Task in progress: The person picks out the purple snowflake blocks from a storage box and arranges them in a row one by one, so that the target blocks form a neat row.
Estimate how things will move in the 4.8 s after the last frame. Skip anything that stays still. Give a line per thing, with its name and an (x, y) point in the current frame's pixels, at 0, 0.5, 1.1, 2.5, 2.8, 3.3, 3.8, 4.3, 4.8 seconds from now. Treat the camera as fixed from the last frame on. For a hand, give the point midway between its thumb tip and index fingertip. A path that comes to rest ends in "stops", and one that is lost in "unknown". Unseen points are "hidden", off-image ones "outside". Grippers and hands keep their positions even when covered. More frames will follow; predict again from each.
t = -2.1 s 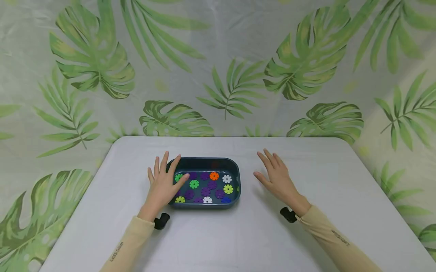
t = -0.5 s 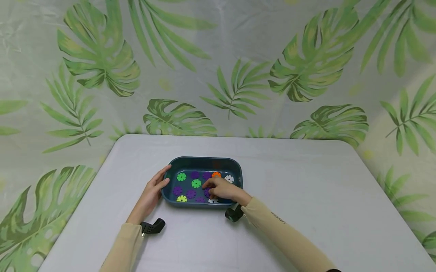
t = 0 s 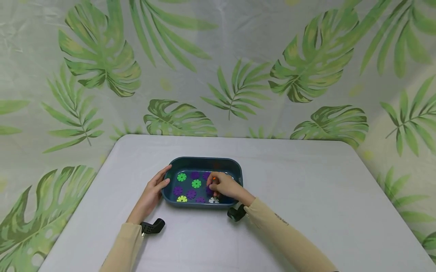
purple snowflake block: (210, 190) (235, 176) (253, 181) stops
purple snowflake block: (200, 200) (200, 200) (200, 200) (200, 200) (200, 199) (216, 183) (260, 179) (266, 183) (266, 184)
right hand: (212, 185) (238, 172) (257, 176) (202, 197) (203, 196) (220, 177) (263, 174) (268, 176) (225, 175)

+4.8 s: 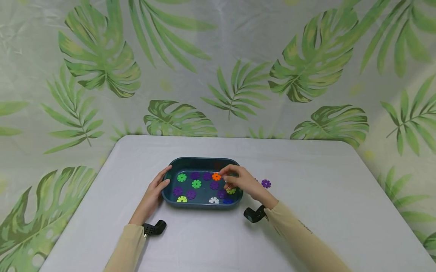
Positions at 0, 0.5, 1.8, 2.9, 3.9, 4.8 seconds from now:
purple snowflake block: (191, 194) (191, 194) (215, 182) (278, 184) stops
right hand: (224, 176) (192, 190) (220, 176) (277, 173) (181, 184) (182, 187)

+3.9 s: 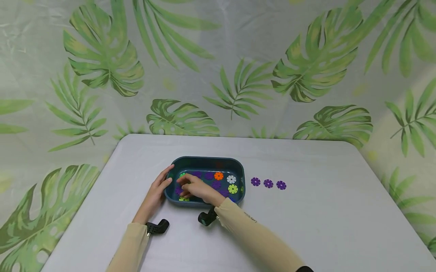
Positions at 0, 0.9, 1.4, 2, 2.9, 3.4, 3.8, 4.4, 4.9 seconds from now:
purple snowflake block: (180, 191) (181, 190) (210, 178) (278, 178) (289, 183) (295, 186) stops
purple snowflake block: (224, 193) (224, 193) (224, 193) (224, 193) (224, 193) (224, 193) (224, 194) (223, 194) (221, 185)
right hand: (183, 183) (184, 186) (215, 173) (283, 174) (266, 168) (222, 178) (219, 184) (223, 191) (224, 179)

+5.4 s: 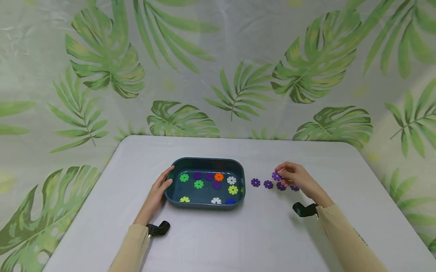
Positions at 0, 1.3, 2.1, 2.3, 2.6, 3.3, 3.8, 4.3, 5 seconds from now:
purple snowflake block: (277, 176) (307, 188) stops
purple snowflake block: (217, 186) (217, 186) (217, 186) (216, 187) (217, 189) (230, 176) (282, 176) (318, 189) (319, 190)
right hand: (279, 171) (249, 167) (216, 182) (217, 185) (218, 186) (234, 171) (286, 171) (321, 183) (279, 168)

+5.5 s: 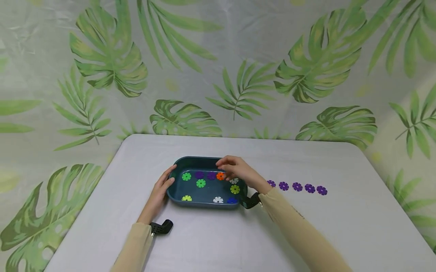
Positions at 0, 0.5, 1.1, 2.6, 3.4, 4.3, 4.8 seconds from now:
purple snowflake block: (211, 176) (211, 176) (211, 180) (290, 177) (334, 193) stops
right hand: (222, 166) (214, 171) (213, 179) (293, 172) (337, 186) (229, 162) (200, 170)

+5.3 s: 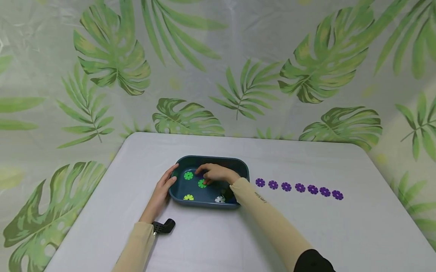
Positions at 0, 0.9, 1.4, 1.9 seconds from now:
purple snowflake block: (202, 175) (208, 180) (212, 180) (230, 171)
right hand: (203, 175) (211, 177) (213, 180) (233, 167)

